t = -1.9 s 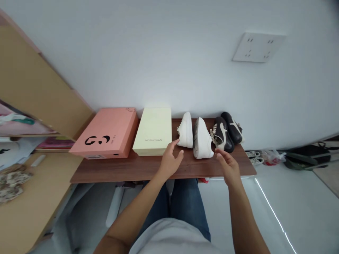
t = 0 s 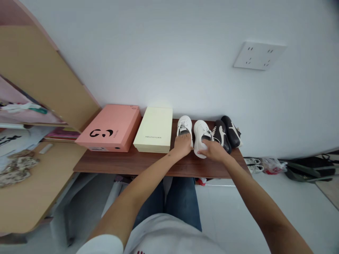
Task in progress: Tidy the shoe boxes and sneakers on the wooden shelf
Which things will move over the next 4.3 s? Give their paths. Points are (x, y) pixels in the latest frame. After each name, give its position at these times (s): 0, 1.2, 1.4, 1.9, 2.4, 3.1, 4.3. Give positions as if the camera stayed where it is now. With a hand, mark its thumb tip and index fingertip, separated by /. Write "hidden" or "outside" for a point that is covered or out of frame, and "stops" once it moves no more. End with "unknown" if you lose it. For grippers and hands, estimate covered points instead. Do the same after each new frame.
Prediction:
white sneaker: (202, 138) (198, 132) stops
black sneaker with cream stripe: (221, 136) (221, 136) (221, 136) (221, 136) (221, 137) (218, 131) (216, 131)
left hand: (192, 149)/(189, 140) (189, 145)/(189, 138) (189, 145)/(189, 138) (194, 142)/(193, 137) (224, 156)/(218, 145) (228, 149)/(226, 144) (224, 144)/(225, 140)
right hand: (199, 153)/(202, 148) (196, 146)/(197, 141) (196, 146)/(197, 141) (198, 143)/(199, 139) (235, 141)/(238, 139) unknown

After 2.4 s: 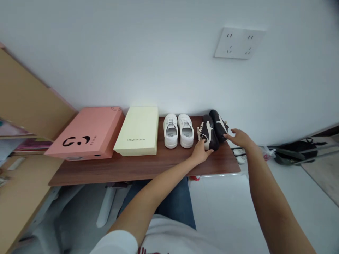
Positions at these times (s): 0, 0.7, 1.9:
black sneaker with cream stripe: (209, 133) (206, 127) (204, 127)
left hand: (213, 152)/(206, 141) (216, 145)/(214, 140) (212, 140)/(213, 135)

